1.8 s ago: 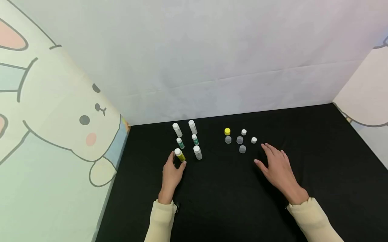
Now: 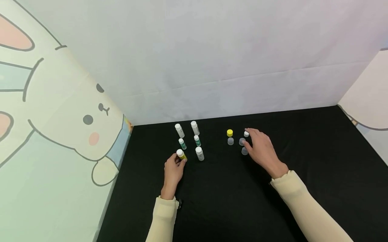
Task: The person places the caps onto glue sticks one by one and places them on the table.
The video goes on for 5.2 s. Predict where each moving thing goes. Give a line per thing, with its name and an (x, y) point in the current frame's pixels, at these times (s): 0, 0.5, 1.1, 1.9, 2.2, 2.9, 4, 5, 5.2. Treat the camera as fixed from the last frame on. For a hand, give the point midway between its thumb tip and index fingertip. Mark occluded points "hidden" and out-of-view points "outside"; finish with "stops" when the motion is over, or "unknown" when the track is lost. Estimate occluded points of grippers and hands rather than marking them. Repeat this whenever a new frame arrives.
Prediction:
yellow glue stick: (182, 155) (181, 156) (182, 157) (182, 157) (182, 157) (183, 158) (188, 158) (201, 161) (203, 161)
left hand: (182, 158) (183, 158) (183, 159) (183, 160) (184, 160) (185, 160) (189, 160) (203, 164) (205, 164)
right hand: (247, 137) (240, 132) (232, 130) (229, 131) (228, 132) (229, 132) (232, 131) (235, 139) (233, 141)

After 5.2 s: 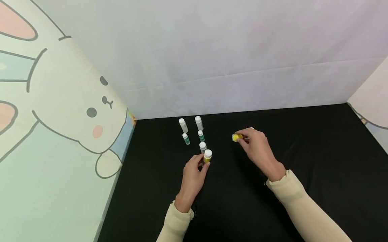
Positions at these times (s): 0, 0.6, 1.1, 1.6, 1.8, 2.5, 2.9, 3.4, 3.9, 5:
yellow glue stick: (207, 157) (211, 158) (213, 160) (214, 161) (214, 161) (215, 162) (215, 164) (217, 165) (218, 166) (220, 169)
yellow cap: (236, 137) (230, 145) (228, 149) (226, 151) (226, 152) (224, 154) (223, 156) (225, 157) (225, 160) (224, 163)
right hand: (238, 138) (231, 146) (229, 151) (227, 152) (226, 153) (225, 155) (225, 157) (227, 158) (226, 161) (225, 165)

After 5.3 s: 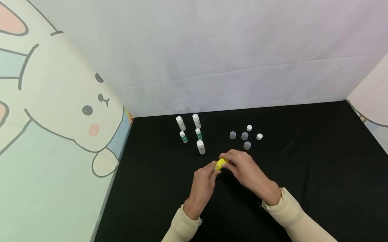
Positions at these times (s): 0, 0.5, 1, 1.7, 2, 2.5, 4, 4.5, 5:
yellow glue stick: (217, 168) (218, 168) (218, 170) (220, 171) (220, 170) (220, 167) (217, 167) (207, 168) (192, 174)
yellow cap: (222, 162) (223, 162) (222, 164) (223, 165) (224, 164) (226, 162) (225, 161) (215, 160) (198, 162)
left hand: (221, 170) (223, 171) (223, 173) (226, 174) (226, 172) (227, 169) (223, 169) (210, 170) (195, 174)
right hand: (222, 164) (223, 166) (222, 167) (223, 171) (223, 169) (224, 164) (220, 166) (211, 165) (195, 165)

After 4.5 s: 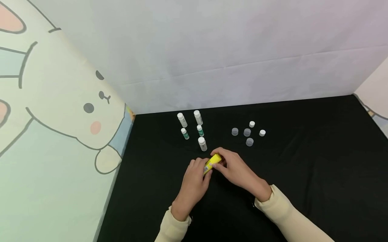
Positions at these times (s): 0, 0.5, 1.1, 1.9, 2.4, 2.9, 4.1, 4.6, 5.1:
yellow glue stick: (209, 166) (194, 172) (181, 173) (173, 173) (173, 172) (173, 172) hidden (173, 175) (173, 175)
yellow cap: (216, 158) (200, 160) (184, 162) (174, 163) (174, 163) (176, 163) hidden (176, 163) (176, 163)
left hand: (212, 167) (196, 171) (183, 173) (174, 174) (173, 174) (173, 172) (189, 157) (199, 151) (200, 148)
right hand: (212, 163) (196, 163) (180, 163) (172, 165) (173, 165) (176, 165) (205, 167) (222, 158) (239, 146)

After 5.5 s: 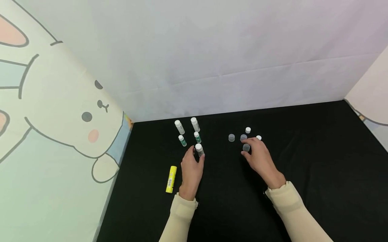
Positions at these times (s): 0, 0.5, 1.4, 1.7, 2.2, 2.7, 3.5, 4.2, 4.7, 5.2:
white glue stick: (199, 150) (199, 150) (199, 150) (199, 150) (199, 150) (202, 150) (210, 156) (214, 158) stops
clear plastic cap: (246, 147) (246, 148) (246, 148) (246, 148) (247, 148) (245, 148) (236, 148) (231, 150) (229, 149) (227, 152)
left hand: (199, 151) (200, 150) (201, 151) (202, 151) (201, 151) (204, 151) (212, 156) (217, 159) (218, 161) (219, 162)
right hand: (244, 148) (246, 148) (247, 148) (248, 148) (249, 148) (246, 149) (238, 148) (234, 149) (231, 149) (229, 151)

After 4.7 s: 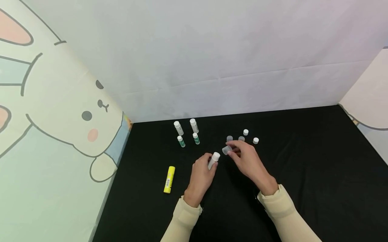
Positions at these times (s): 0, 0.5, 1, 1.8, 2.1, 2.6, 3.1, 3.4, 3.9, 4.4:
clear plastic cap: (227, 150) (224, 152) (223, 153) (221, 156) (220, 157) (219, 157) (219, 158) stops
right hand: (229, 150) (226, 152) (224, 153) (222, 156) (221, 157) (220, 157) (219, 160) (219, 161) stops

